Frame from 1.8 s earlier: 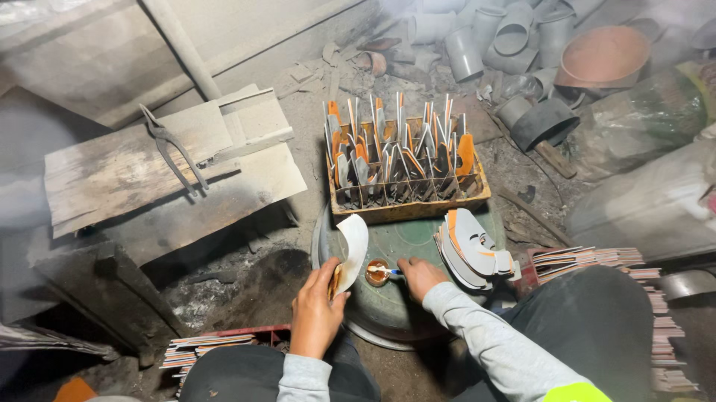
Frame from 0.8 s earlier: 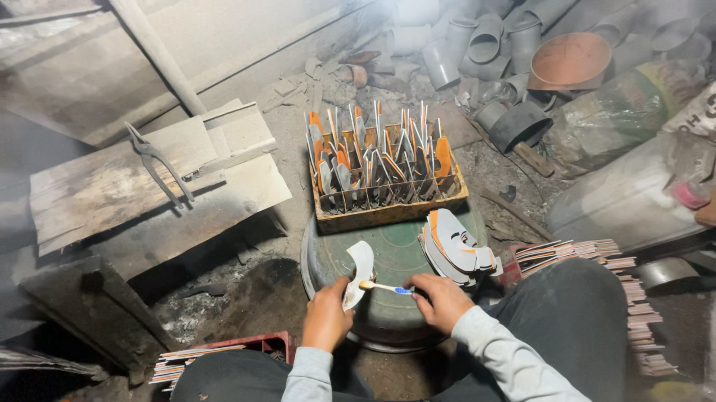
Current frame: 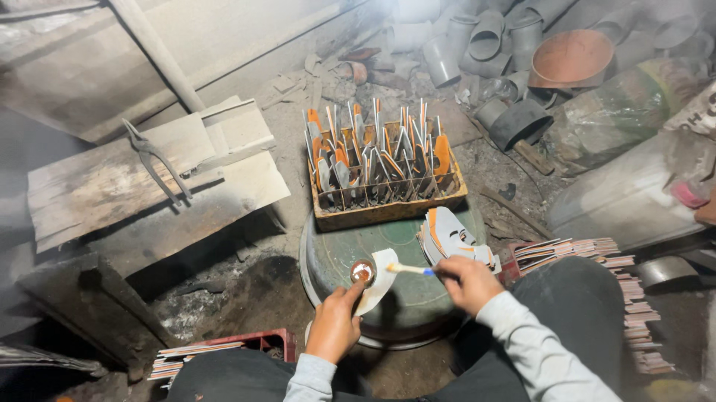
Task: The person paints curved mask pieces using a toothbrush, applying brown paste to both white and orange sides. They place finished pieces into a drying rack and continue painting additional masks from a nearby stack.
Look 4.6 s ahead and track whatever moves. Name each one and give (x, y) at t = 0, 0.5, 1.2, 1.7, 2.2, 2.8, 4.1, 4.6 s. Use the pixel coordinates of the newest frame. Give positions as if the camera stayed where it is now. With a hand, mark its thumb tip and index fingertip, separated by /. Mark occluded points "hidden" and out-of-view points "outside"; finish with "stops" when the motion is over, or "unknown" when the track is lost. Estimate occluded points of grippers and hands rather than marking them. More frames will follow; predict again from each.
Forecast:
blue and white toothbrush: (415, 269) (419, 238) (376, 270) (401, 287) (391, 280) (396, 277) (420, 256) (427, 265)
curved white and orange mask piece: (379, 279) (356, 270) (344, 260) (345, 263) (358, 283) (374, 284) (384, 281) (386, 283)
left hand: (357, 320)/(361, 281) (337, 310)/(337, 274) (333, 302)/(327, 267) (331, 304)/(329, 271) (339, 316)/(343, 283) (341, 317)/(355, 283) (354, 317)/(364, 281) (358, 318)/(366, 285)
right hand: (445, 282)/(436, 274) (445, 252)/(439, 244) (407, 287)/(392, 268) (423, 296)/(421, 284) (421, 284)/(417, 276) (437, 284)/(423, 270) (455, 270)/(448, 259) (460, 279)/(452, 267)

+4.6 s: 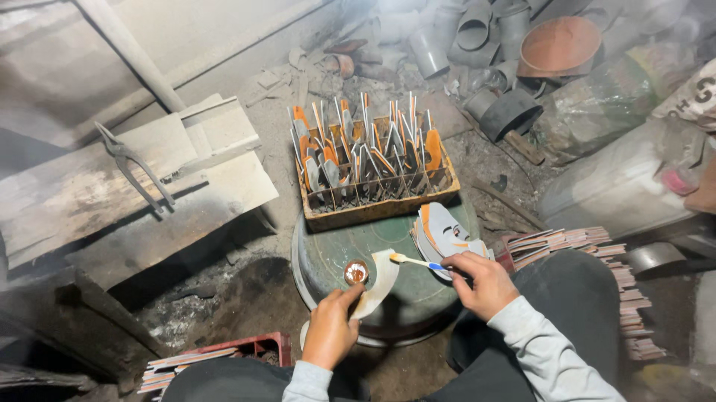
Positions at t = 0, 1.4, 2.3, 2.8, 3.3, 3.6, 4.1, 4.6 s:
blue and white toothbrush: (422, 262) (411, 268) (456, 125) (494, 94) (547, 84) (563, 83) (563, 84) (554, 88)
curved white and orange mask piece: (380, 281) (385, 282) (380, 248) (404, 180) hidden hidden hidden hidden
curved white mask piece: (442, 230) (442, 230) (442, 230) (442, 230) (442, 230) (442, 230) (442, 230) (459, 245)
left hand: (354, 319)/(360, 284) (357, 322)/(364, 282) (356, 290)/(369, 247) (387, 221)/(395, 174) (418, 144)/(420, 144) (428, 160)/(430, 148) (434, 150)/(428, 148) (453, 219)/(441, 211)
right hand: (455, 276)/(447, 263) (443, 275)/(434, 265) (451, 143)/(448, 143) (481, 116)/(474, 119) (535, 109)/(520, 112) (551, 110)/(535, 110) (553, 112)/(538, 112) (544, 114)/(530, 112)

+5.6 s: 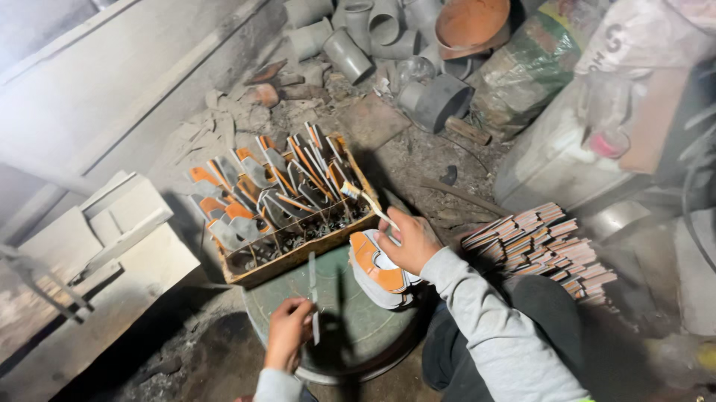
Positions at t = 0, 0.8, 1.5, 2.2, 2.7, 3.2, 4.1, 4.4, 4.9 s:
blue and white toothbrush: (373, 207) (324, 316) (317, 311) (337, 309) (305, 325) (290, 348) (298, 320) (306, 307) (326, 289)
curved white mask piece: (313, 297) (210, 361) (182, 372) (211, 366) (237, 359) (246, 363) (268, 367) (271, 367) (262, 368)
left hand: (308, 303)/(309, 302) (215, 370)/(226, 354) (189, 386)/(202, 362) (197, 368)/(217, 360) (221, 356)/(245, 347) (232, 362)/(256, 348) (251, 372)/(271, 358) (253, 376)/(275, 362) (246, 375)/(265, 363)
right hand: (376, 234)/(385, 226) (342, 319)/(352, 314) (355, 319)/(335, 303) (362, 311)/(361, 305) (337, 326)/(338, 324) (336, 347)/(315, 339) (338, 328)/(323, 321) (340, 324)/(330, 315) (359, 301)/(353, 290)

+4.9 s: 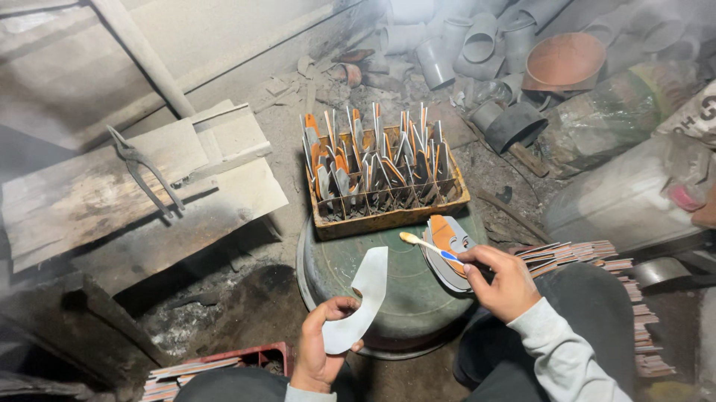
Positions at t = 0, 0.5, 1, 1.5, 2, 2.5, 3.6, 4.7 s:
blue and white toothbrush: (434, 249) (409, 269) (414, 264) (411, 256) (380, 278) (404, 251) (388, 275) (382, 311)
curved white mask piece: (368, 301) (372, 300) (379, 308) (358, 301) (344, 295) (347, 291) (360, 294) (361, 288)
left hand: (334, 309)/(353, 303) (336, 307)/(356, 302) (345, 314)/(364, 311) (322, 310)/(339, 304) (312, 309)/(329, 301) (316, 294)/(332, 293) (329, 299)/(335, 302) (328, 297)/(336, 298)
right hand: (467, 267)/(462, 256) (455, 291)/(441, 278) (455, 277)/(447, 268) (449, 272)/(442, 264) (404, 287)/(397, 277) (432, 272)/(426, 265) (433, 287)/(419, 276) (429, 316)/(417, 306)

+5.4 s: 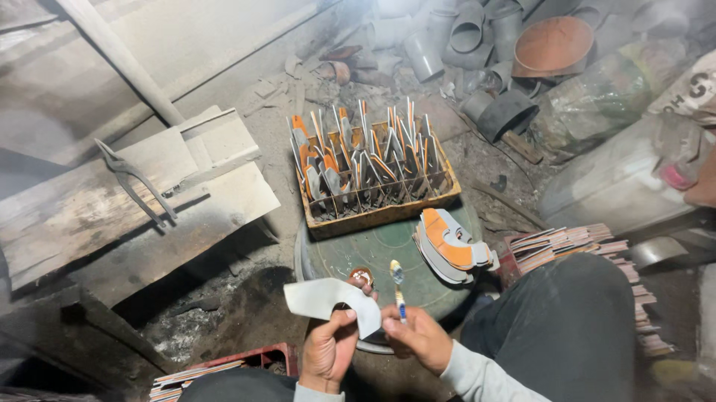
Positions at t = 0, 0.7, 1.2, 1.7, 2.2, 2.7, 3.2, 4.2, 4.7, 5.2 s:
blue and white toothbrush: (399, 294) (407, 233) (377, 278) (385, 275) (383, 264) (390, 285) (383, 279) (394, 258) (405, 249) (396, 260)
curved white mask piece: (333, 297) (363, 314) (189, 306) (321, 285) (344, 284) (324, 281) (327, 283) (351, 284) (344, 287) (353, 292)
left hand: (353, 314)/(357, 283) (335, 331)/(355, 318) (220, 320)/(206, 317) (322, 296)/(317, 285) (333, 294)/(341, 280) (318, 291)/(320, 275) (317, 292)/(321, 277) (335, 297)/(353, 279) (328, 300)/(347, 281) (335, 302)/(356, 286)
right hand: (391, 320)/(392, 328) (417, 256)/(413, 265) (405, 292)/(397, 277) (403, 279)/(402, 272) (406, 281)/(402, 274) (415, 297)/(413, 289) (416, 287)/(410, 289) (410, 282)/(409, 275) (428, 268)/(424, 259) (429, 274)/(425, 264)

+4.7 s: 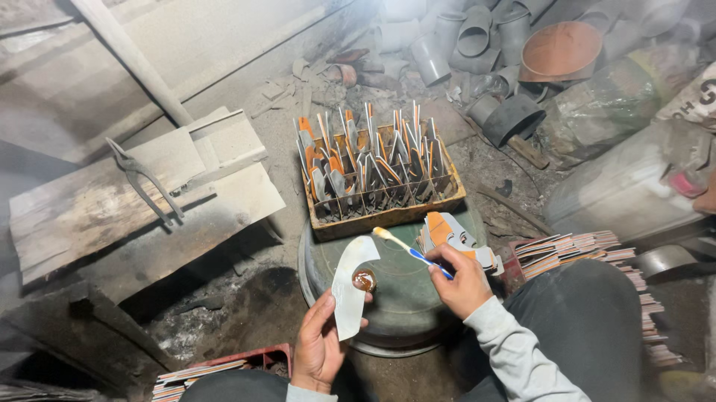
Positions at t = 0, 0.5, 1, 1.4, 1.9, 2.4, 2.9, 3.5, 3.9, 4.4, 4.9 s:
blue and white toothbrush: (409, 249) (401, 260) (422, 247) (410, 272) (381, 286) (397, 276) (432, 248) (418, 268) (397, 291) (399, 284) (411, 260)
curved white mask piece: (348, 285) (357, 290) (348, 284) (342, 290) (353, 289) (353, 290) (356, 290) (356, 290) stops
left hand: (332, 298)/(351, 279) (339, 300)/(360, 284) (326, 300)/(347, 280) (318, 292)/(344, 285) (328, 291)/(355, 284) (330, 296)/(357, 285) (332, 295)/(358, 286) (330, 294)/(356, 286) (339, 293)/(364, 286) stops
right hand: (433, 268)/(429, 259) (433, 274)/(430, 264) (447, 264)/(444, 254) (446, 278)/(440, 269) (417, 303)/(412, 290) (424, 301)/(423, 292) (457, 271)/(454, 261) (457, 289)/(452, 279) (438, 311)/(432, 299) (440, 302)/(433, 290) (443, 283)/(439, 275)

